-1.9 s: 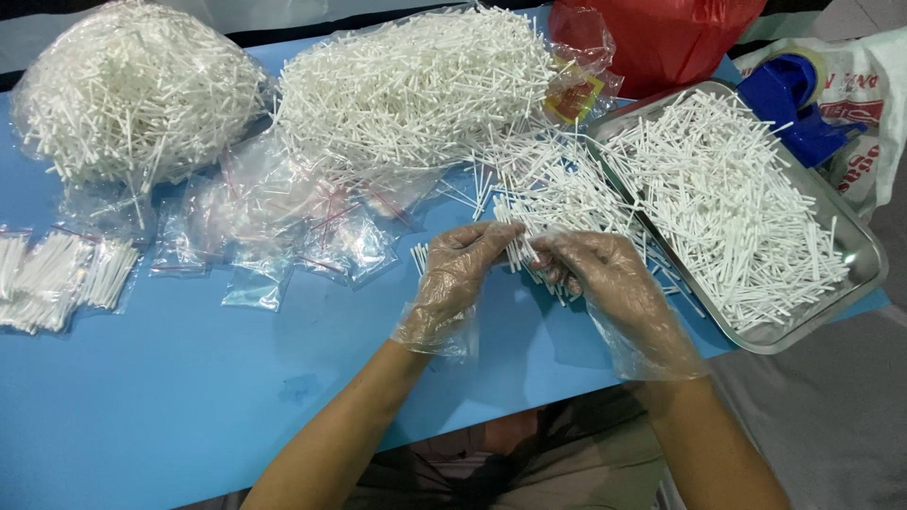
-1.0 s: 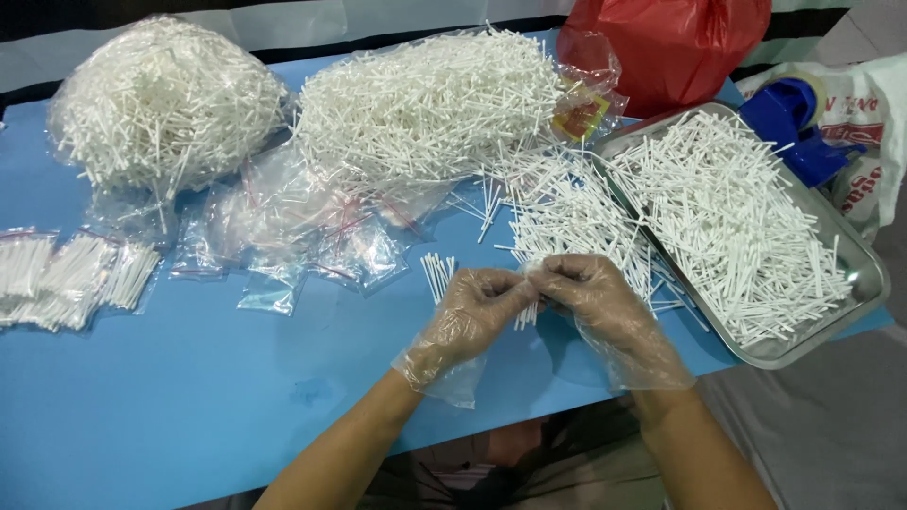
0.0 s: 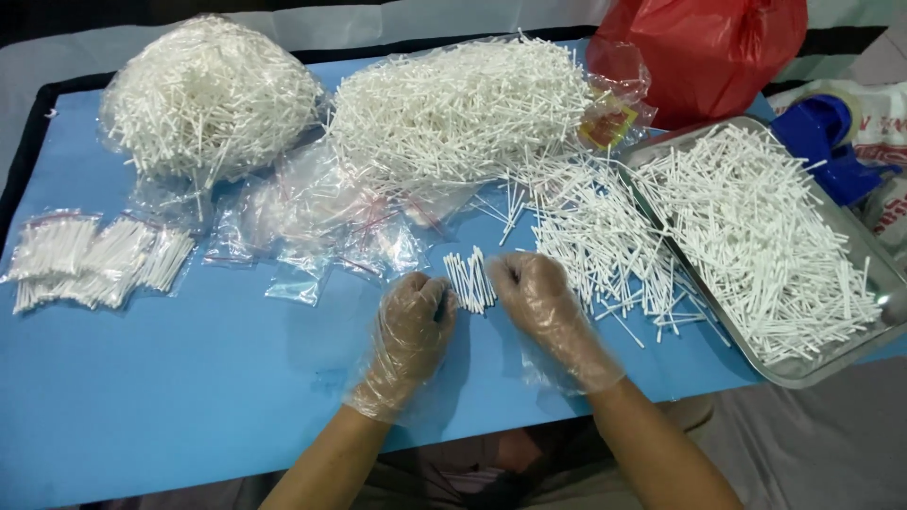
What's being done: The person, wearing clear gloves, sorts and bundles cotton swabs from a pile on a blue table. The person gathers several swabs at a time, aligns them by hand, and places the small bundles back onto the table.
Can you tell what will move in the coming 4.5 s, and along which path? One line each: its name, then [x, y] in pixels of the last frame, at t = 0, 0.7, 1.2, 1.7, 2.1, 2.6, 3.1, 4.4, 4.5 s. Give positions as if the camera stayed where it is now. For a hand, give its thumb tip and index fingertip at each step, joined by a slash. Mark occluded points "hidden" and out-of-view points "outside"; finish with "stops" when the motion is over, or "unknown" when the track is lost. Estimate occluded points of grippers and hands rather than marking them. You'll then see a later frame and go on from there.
small bundle of white cotton swabs: hidden hidden hidden [615, 266] [592, 265] [540, 258] [502, 243] [530, 258] [530, 260]
left hand: [450, 294]/[446, 290] [543, 308]/[539, 313] [578, 320]/[568, 322] [570, 298]/[569, 295] [573, 276]/[576, 272] [545, 244]/[549, 253] [507, 225]/[513, 244] [531, 255]/[536, 260] [535, 255]/[538, 265]
right hand: [490, 266]/[509, 296] [567, 279]/[595, 267] [584, 274]/[602, 276] [618, 263]/[625, 265] [606, 264]/[604, 270] [566, 289]/[569, 280] [570, 294]/[578, 300] [537, 288]/[542, 299] [537, 286]/[542, 300]

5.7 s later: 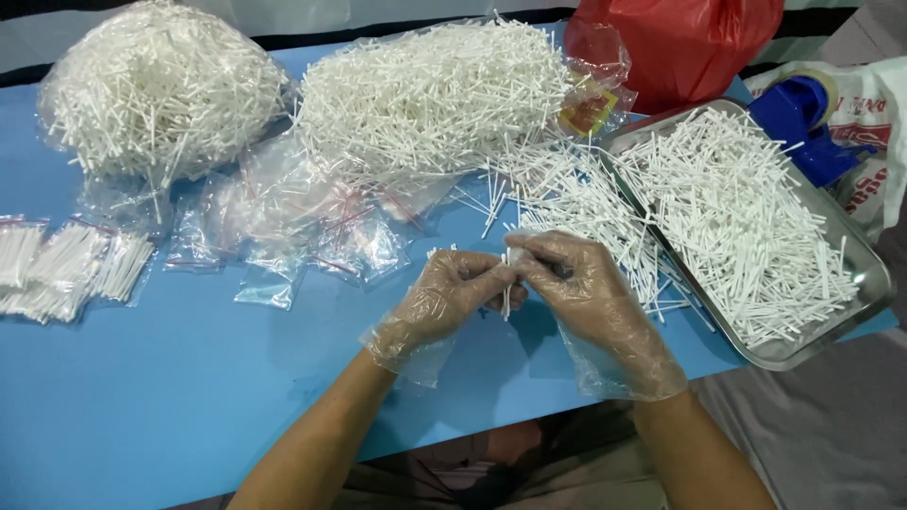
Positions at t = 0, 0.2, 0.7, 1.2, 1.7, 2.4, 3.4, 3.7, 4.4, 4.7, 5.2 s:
small bundle of white cotton swabs: [506, 280] [500, 271] [503, 266] [495, 259] [495, 261] [508, 256] [525, 278] [532, 282] [497, 282] [494, 288] [460, 258]
white cotton swab: hidden hidden hidden hidden hidden hidden [509, 270] [446, 194] hidden hidden hidden
left hand: [519, 269]/[524, 279] [502, 257]/[509, 267] [513, 264]/[520, 265] [496, 252]/[506, 235] [497, 255]/[503, 230] [514, 270]/[520, 237] [507, 262]/[513, 258] [465, 199]/[469, 209] [509, 285]/[506, 319] [511, 288]/[502, 319] [460, 244]/[478, 263]
right hand: [513, 267]/[509, 255] [512, 292]/[522, 251] [506, 308]/[514, 312] [509, 296]/[512, 310] [507, 302]/[514, 309] [511, 291]/[501, 312] [541, 277]/[527, 287] [536, 284]/[527, 299] [496, 306]/[487, 317] [499, 311]/[491, 324] [523, 279]/[521, 261]

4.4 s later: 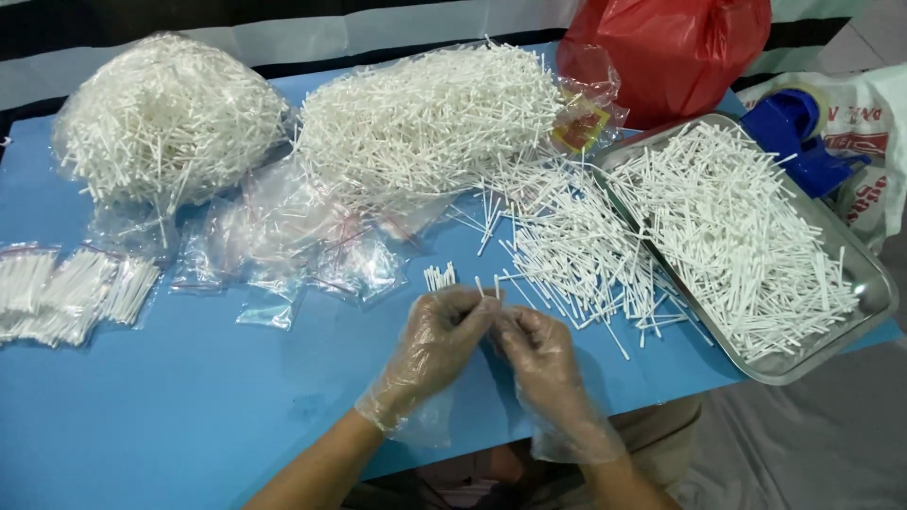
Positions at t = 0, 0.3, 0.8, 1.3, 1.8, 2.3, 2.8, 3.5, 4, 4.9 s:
small bundle of white cotton swabs: [490, 297] [487, 304] [453, 275] [458, 277] [475, 284] [459, 280] [468, 288] [433, 256] [436, 265] [418, 260]
left hand: [500, 301]/[498, 335] [502, 304]/[495, 335] [453, 262]/[471, 279] [462, 260]/[474, 278] [477, 270]/[471, 302] [459, 265]/[473, 278] [480, 273]/[489, 294] [433, 241]/[448, 248] [445, 251]/[462, 255] [417, 249]/[435, 254]
right hand: [490, 321]/[482, 332] [494, 326]/[486, 339] [517, 294]/[515, 276] [511, 269]/[510, 280] [473, 281]/[480, 274] [505, 283]/[509, 286] [473, 282]/[481, 256] [468, 257]/[454, 222] [448, 281]/[457, 310] [492, 312]/[490, 312]

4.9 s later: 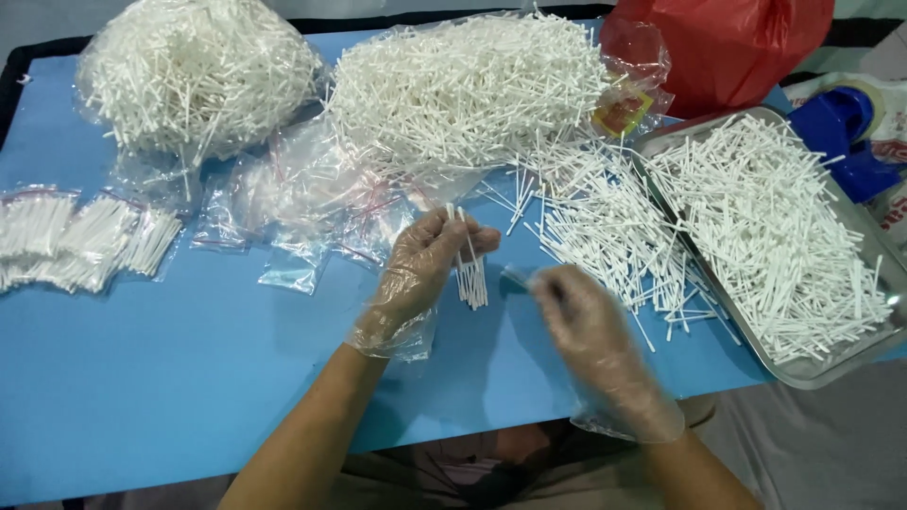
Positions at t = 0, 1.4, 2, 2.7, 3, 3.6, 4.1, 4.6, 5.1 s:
small bundle of white cotton swabs: [461, 232] [497, 255] [484, 244] [486, 244] [490, 250] [497, 258] [429, 209] [465, 224] [467, 228]
left hand: [461, 220]/[478, 228] [506, 246]/[524, 255] [486, 239]/[509, 248] [491, 241]/[512, 252] [495, 240]/[515, 256] [511, 246]/[524, 261] [433, 209]/[457, 212] [469, 221]/[491, 228] [471, 224]/[491, 235]
right hand: [533, 293]/[529, 293] [504, 271]/[507, 292] [586, 217]/[583, 199] [604, 191]/[613, 224] [553, 229]/[550, 232] [512, 252]/[510, 220] [522, 165]/[534, 107] [599, 213]/[602, 197] [574, 200]/[576, 198]

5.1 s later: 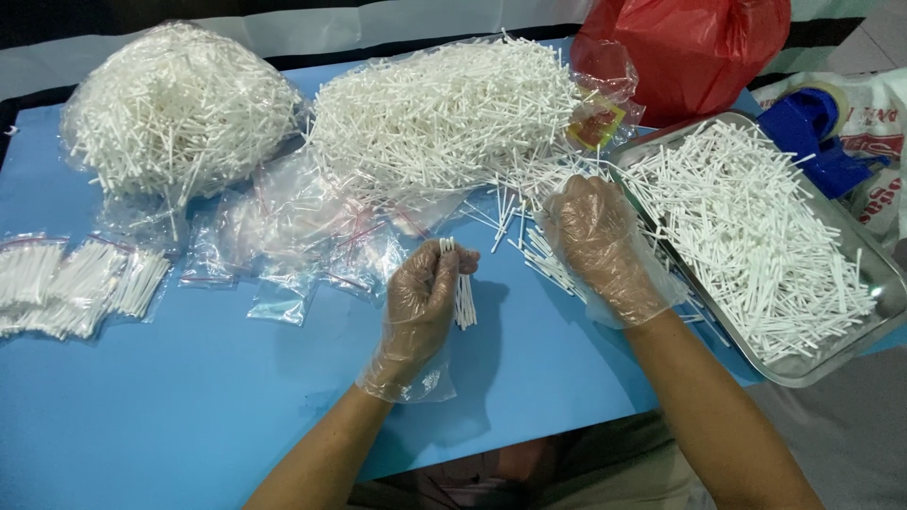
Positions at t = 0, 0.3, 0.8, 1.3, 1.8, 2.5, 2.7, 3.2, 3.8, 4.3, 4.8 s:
small bundle of white cotton swabs: [448, 254] [450, 253] [455, 253] [468, 267] [487, 288] [483, 285] [477, 277] [482, 279] [471, 265] [470, 290] [470, 298]
left hand: [452, 249]/[472, 259] [453, 249]/[473, 258] [459, 248]/[481, 257] [471, 253]/[493, 266] [497, 277]/[510, 293] [490, 271]/[505, 276] [484, 269]/[494, 269] [488, 274]/[505, 286] [485, 256]/[499, 255] [456, 298]/[438, 301] [434, 306]/[428, 323]
right hand: [552, 218]/[554, 216] [567, 182]/[576, 177] [602, 176]/[614, 204] [539, 236]/[545, 247] [488, 272]/[492, 274] [533, 240]/[534, 243] [491, 283]/[495, 279] [520, 250]/[505, 249] [479, 270]/[477, 305] [495, 298]/[487, 287] [505, 307]/[498, 304]

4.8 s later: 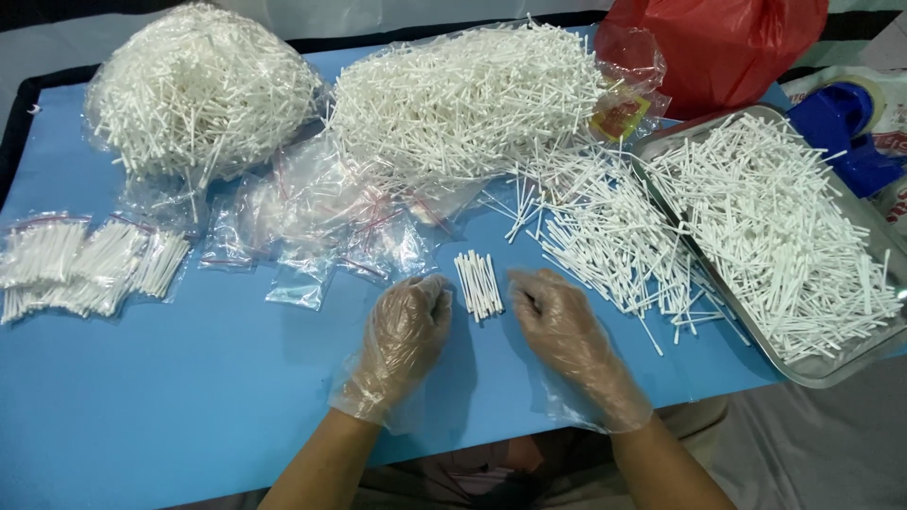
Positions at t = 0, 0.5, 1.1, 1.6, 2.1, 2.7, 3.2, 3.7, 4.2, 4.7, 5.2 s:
white cotton swab: hidden hidden hidden [498, 229] [486, 244] hidden hidden hidden hidden hidden hidden
white cotton swab: hidden hidden hidden hidden [536, 222] [538, 210] [474, 228] [462, 227] [479, 237] [507, 251] [514, 263]
white cotton swab: [649, 333] [649, 333] [649, 333] [649, 333] [649, 333] [649, 333] [649, 333] [649, 333] [654, 325] [620, 268] [540, 266]
left hand: [445, 293]/[438, 309] [451, 284]/[453, 301] [457, 290]/[460, 297] [497, 232]/[499, 224] [457, 221]/[465, 229] [426, 173]/[400, 139] [484, 225]/[492, 232] [460, 228]/[475, 231] [482, 246]/[490, 242] [505, 251]/[515, 256] [515, 260]/[523, 268]
right hand: [516, 295]/[509, 292] [536, 234]/[526, 230] [542, 202]/[536, 216] [503, 238]/[498, 233] [536, 209]/[541, 182] [537, 203]/[548, 202] [481, 255]/[484, 245] [696, 238]/[663, 224] [651, 337]/[653, 321] [618, 271]/[611, 275] [541, 263]/[532, 272]

